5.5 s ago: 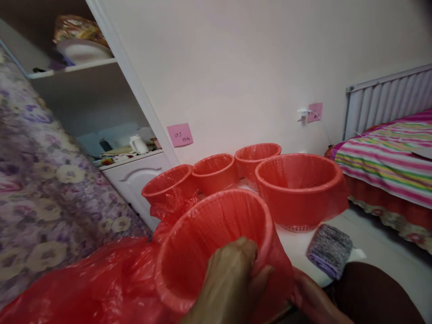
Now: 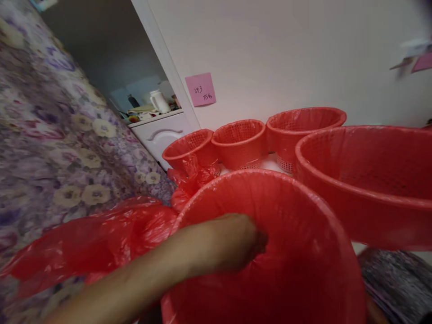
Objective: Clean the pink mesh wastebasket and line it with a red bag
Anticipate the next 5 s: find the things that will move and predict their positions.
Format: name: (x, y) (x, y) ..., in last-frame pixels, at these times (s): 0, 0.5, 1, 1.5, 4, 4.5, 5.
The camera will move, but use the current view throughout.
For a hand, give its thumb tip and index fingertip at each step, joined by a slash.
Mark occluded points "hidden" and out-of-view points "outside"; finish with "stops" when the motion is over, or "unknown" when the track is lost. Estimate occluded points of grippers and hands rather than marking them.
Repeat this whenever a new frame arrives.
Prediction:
pink mesh wastebasket lined with a red bag: hidden (252, 252) (243, 257) (236, 275) hidden (239, 249) (228, 262)

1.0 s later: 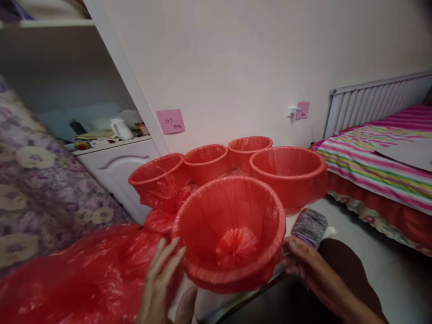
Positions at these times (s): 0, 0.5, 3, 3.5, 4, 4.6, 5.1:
left hand: (195, 281)/(194, 248) (255, 266)/(252, 273) unknown
right hand: (290, 243)/(283, 244) (282, 252)/(274, 247) (297, 237)/(280, 240) (276, 271)/(270, 258) (285, 229)/(272, 235) (280, 255)/(271, 240) (291, 261)/(268, 257)

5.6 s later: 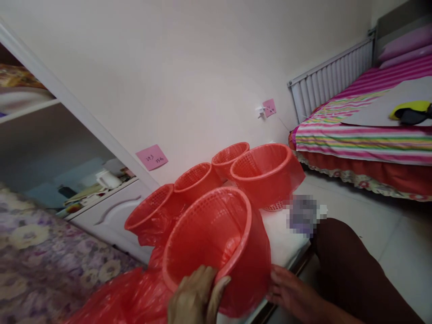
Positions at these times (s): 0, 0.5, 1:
pink mesh wastebasket lined with a red bag: (217, 249) (210, 244) (211, 246)
left hand: (227, 280)/(220, 287) (227, 260)/(225, 261) (223, 286)/(211, 264)
right hand: (270, 274)/(262, 270) (270, 240)/(261, 246) (267, 267)/(261, 265)

